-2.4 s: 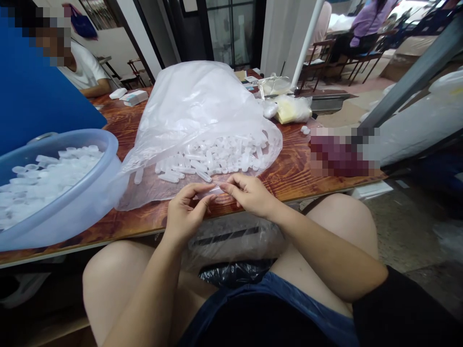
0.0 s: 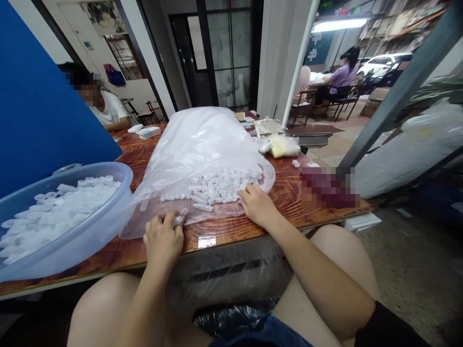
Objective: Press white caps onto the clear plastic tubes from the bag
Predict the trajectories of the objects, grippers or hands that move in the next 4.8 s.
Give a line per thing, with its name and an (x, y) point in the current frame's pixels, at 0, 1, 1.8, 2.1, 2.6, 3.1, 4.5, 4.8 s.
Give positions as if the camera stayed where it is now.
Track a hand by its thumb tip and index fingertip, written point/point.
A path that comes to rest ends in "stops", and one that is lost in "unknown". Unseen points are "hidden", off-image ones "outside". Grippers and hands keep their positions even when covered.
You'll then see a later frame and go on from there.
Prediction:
clear plastic tube: (181, 216) (214, 214) (210, 218) (216, 217) (208, 217) (210, 223) hidden hidden
clear plastic tube: hidden (195, 220) (190, 217) (192, 219) (192, 223) hidden (180, 215) (185, 215)
left hand: (179, 217)/(177, 213) (210, 220)/(215, 219) (206, 213)/(210, 218) (209, 215)/(213, 217) (214, 218)/(214, 212) unknown
right hand: (242, 200)/(239, 197) (225, 216)/(222, 209) (223, 223)/(215, 221) (222, 223)/(223, 199) (219, 213)/(223, 214) (221, 228)/(213, 219) (202, 272)/(207, 280) (197, 296)/(208, 283)

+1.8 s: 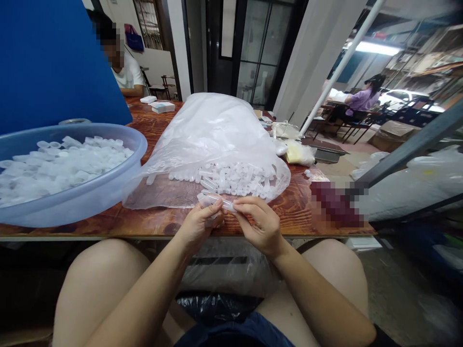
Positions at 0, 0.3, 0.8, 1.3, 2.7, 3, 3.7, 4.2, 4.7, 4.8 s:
clear plastic tube: (205, 200) (207, 202) (206, 206) hidden (194, 196) (198, 197) (223, 206) (226, 208) stops
left hand: (223, 200)/(223, 206) (226, 202)/(226, 205) (230, 207)/(227, 201) unknown
right hand: (238, 213)/(233, 210) (236, 213)/(243, 190) (236, 203)/(237, 205) (239, 217)/(233, 207) (203, 257)/(207, 266) (195, 279)/(206, 269) (248, 199)/(244, 200) (240, 213)/(232, 213) (237, 214)/(239, 190) (238, 212)/(242, 189)

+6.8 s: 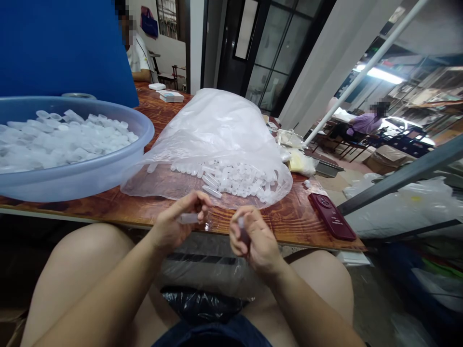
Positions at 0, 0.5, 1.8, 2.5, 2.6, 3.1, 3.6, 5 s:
clear plastic tube: (188, 219) (186, 206) (226, 209) (227, 215) (226, 216) (224, 209) (228, 211) hidden
left hand: (198, 192)/(210, 205) (195, 192)/(197, 192) (225, 208)/(221, 209) (224, 214)/(221, 215) (223, 213)/(220, 214) (222, 216)/(222, 209) (215, 208)/(211, 224) unknown
right hand: (240, 216)/(233, 223) (193, 259)/(195, 245) (235, 212)/(226, 199) (232, 221)/(232, 201) (235, 219)/(236, 195) (232, 207)/(231, 215) (241, 213)/(236, 212) (206, 256)/(205, 245)

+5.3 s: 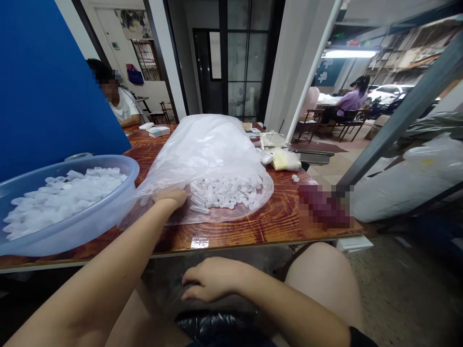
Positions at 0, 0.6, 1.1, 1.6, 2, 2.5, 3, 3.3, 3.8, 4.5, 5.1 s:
clear plastic tube: hidden (176, 196) (179, 200) (172, 194) (175, 200) (200, 217) (218, 236) (220, 241) (221, 241) (214, 230) (216, 227)
clear plastic tube: hidden hidden hidden hidden hidden hidden hidden hidden hidden (212, 214) (188, 213)
left hand: (193, 190)/(178, 190) (180, 203)/(170, 195) (183, 201)/(176, 195) (178, 194)/(174, 197) (188, 198)/(184, 205) (206, 206)/(209, 231) (224, 240)/(217, 248) (223, 249)/(216, 257) (222, 249)/(216, 256) (212, 217)/(219, 239) (205, 222)/(210, 225)
right hand: (188, 292)/(190, 283) (234, 207)/(231, 207) (231, 207)/(228, 209) (232, 206)/(230, 207) (224, 206)/(227, 201) (226, 209)/(225, 204) (225, 233)/(221, 229) (224, 241)/(227, 240) (227, 232)/(224, 207) (223, 230)/(218, 223) (226, 237)/(217, 224)

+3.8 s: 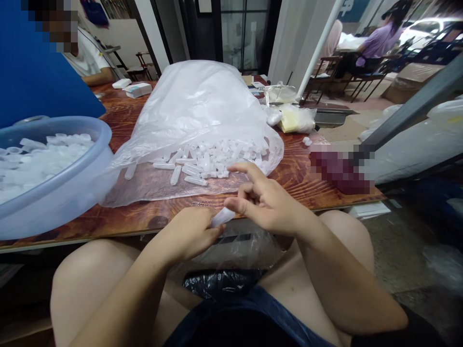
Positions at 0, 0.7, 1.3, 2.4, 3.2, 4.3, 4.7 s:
clear plastic tube: (223, 217) (213, 206) (214, 202) (233, 216) hidden hidden hidden
clear plastic tube: hidden (209, 186) (176, 186) (179, 185) (198, 185) (222, 206) (219, 203)
left hand: (224, 223)/(217, 230) (208, 189)/(220, 215) (201, 197)/(208, 199) (182, 170)/(188, 200) (212, 187)/(199, 192) (221, 216)/(208, 207) (219, 211)/(206, 205)
right hand: (229, 208)/(224, 177) (225, 205)/(218, 198) (228, 213)/(216, 199) (220, 201)/(221, 213) (235, 168)/(234, 167) (232, 198)/(223, 173) (224, 200)/(221, 194)

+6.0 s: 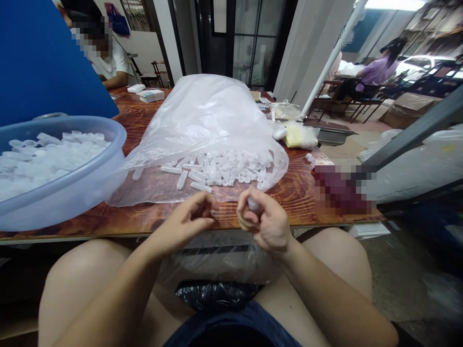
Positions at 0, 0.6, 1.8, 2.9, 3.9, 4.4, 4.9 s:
clear plastic tube: hidden (199, 188) (224, 200) (222, 199) (228, 204) hidden hidden
left hand: (213, 219)/(215, 210) (207, 184)/(208, 181) (218, 196)/(215, 195) (217, 194)/(213, 194) (220, 202)/(216, 223) (171, 189)/(191, 173) (190, 184)/(206, 171)
right hand: (244, 193)/(237, 212) (249, 182)/(248, 179) (235, 202)/(222, 190) (231, 200)/(229, 196) (236, 196)/(232, 196) (190, 268)/(200, 276) unknown

